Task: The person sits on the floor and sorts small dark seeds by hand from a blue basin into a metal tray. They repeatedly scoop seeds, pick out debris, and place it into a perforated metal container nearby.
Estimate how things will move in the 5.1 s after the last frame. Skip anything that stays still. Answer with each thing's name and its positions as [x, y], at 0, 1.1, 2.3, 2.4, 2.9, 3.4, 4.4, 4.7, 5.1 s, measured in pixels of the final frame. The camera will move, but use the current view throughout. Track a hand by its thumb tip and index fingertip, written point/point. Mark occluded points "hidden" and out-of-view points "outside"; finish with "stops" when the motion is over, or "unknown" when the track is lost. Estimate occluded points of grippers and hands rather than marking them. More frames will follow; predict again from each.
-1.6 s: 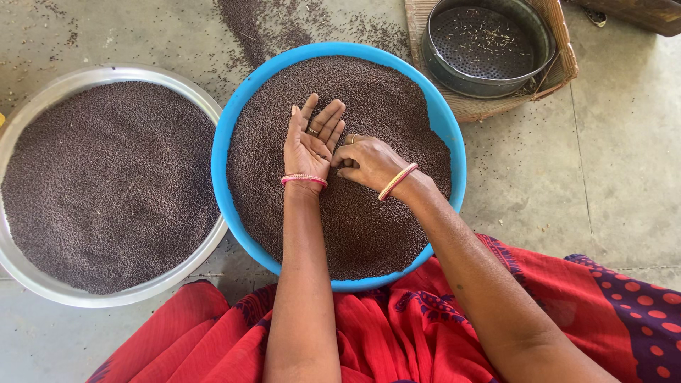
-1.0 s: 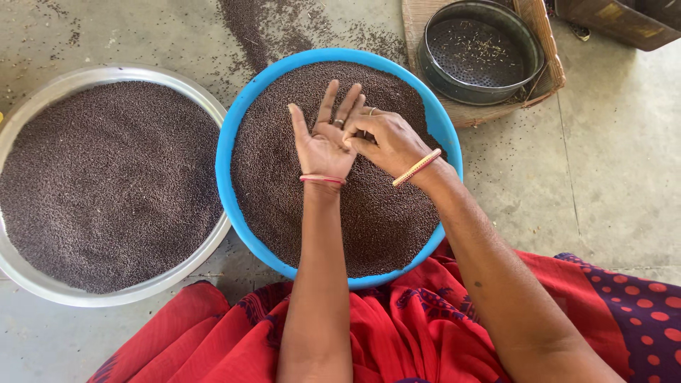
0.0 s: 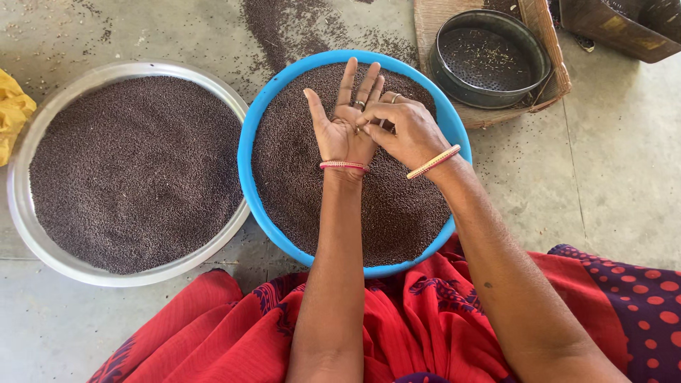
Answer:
small bunch of seeds and debris: [352, 129] [347, 130] [351, 135] [356, 132] [375, 126] [361, 122] [350, 133] hidden hidden
left hand: [301, 91]/[355, 58] [301, 94]/[353, 63] [306, 92]/[354, 67] [311, 89]/[359, 63] [327, 82]/[379, 55] [325, 77]/[375, 55] [320, 80]/[362, 67] [349, 68]/[361, 73] [312, 69]/[315, 72]
right hand: [368, 131]/[362, 122] [360, 133]/[364, 128] [525, 2]/[522, 7] outside [405, 105]/[403, 101] [369, 131]/[376, 125] [490, 65]/[475, 78] [448, 86]/[438, 86] [421, 80]/[402, 81]

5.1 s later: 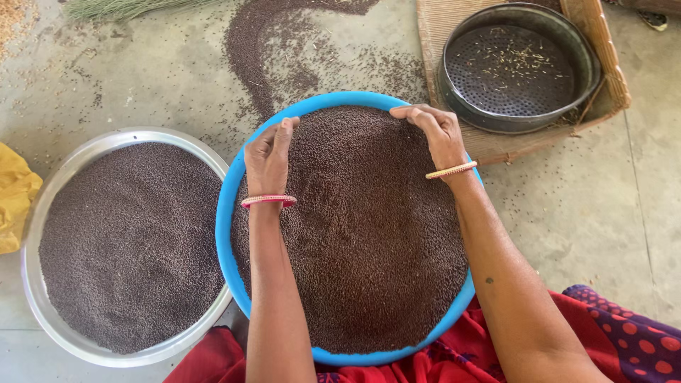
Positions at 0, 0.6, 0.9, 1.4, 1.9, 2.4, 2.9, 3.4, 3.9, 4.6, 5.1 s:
left hand: [287, 122]/[296, 120] [303, 160]/[308, 152] [306, 195]/[293, 176] [349, 226]/[328, 204] [323, 227]/[294, 211] stops
right hand: [416, 113]/[396, 113] [339, 147]/[328, 154] [324, 203]/[314, 178] [370, 201]/[365, 167] [369, 195]/[366, 160] [406, 155]/[399, 148] [421, 155]/[416, 151] [416, 156]/[416, 152] [433, 156]/[430, 156] [418, 180]/[416, 180] [416, 182]/[415, 180]

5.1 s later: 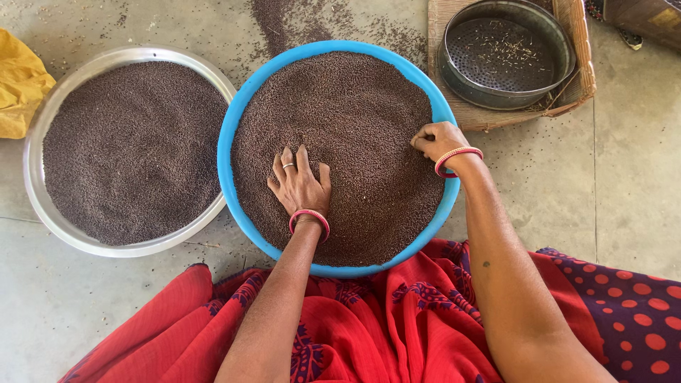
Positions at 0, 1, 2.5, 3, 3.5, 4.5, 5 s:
right hand: [415, 143]/[414, 144] [411, 143]/[407, 149] [426, 123]/[426, 128] [414, 152]/[412, 162] [410, 143]/[407, 155] [401, 133]/[393, 144] [378, 163]/[375, 167]

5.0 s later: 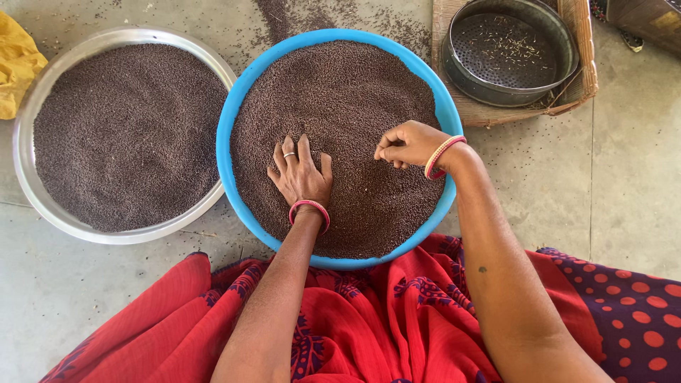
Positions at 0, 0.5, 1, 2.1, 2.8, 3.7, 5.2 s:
right hand: [382, 156]/[379, 160] [369, 179]/[367, 187] [376, 189]/[370, 199] [360, 156]/[366, 167] [341, 151]/[336, 145] [344, 135]/[343, 135] [347, 128]/[345, 131]

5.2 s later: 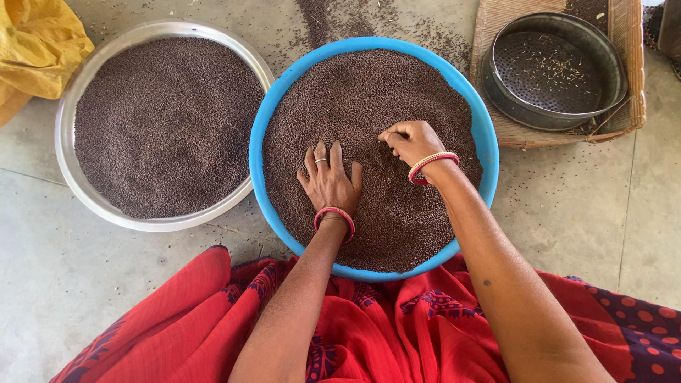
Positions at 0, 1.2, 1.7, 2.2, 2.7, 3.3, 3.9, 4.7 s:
right hand: [384, 137]/[381, 139] [401, 126]/[400, 134] [407, 122]/[401, 126] [416, 116]/[401, 120] [613, 5]/[651, 0] [349, 97]/[345, 96] [331, 99]/[337, 100] [420, 106]/[408, 109]

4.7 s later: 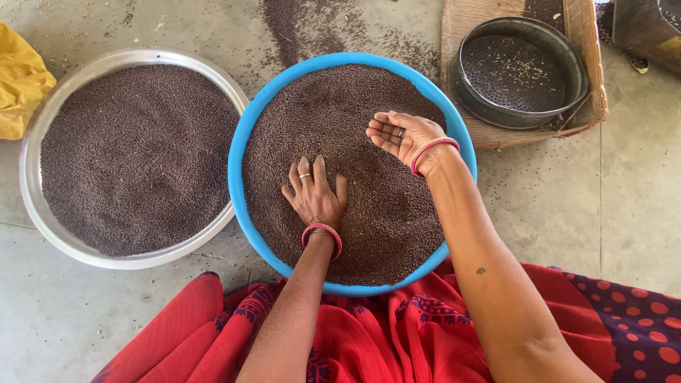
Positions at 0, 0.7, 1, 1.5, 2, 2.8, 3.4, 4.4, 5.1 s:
right hand: [393, 114]/[382, 118] [400, 100]/[378, 114] [385, 106]/[374, 108] [384, 130]/[367, 120] [343, 148]/[337, 145] [412, 126]/[406, 120] [394, 126]/[385, 121] [379, 133]/[385, 128] [494, 56]/[489, 61]

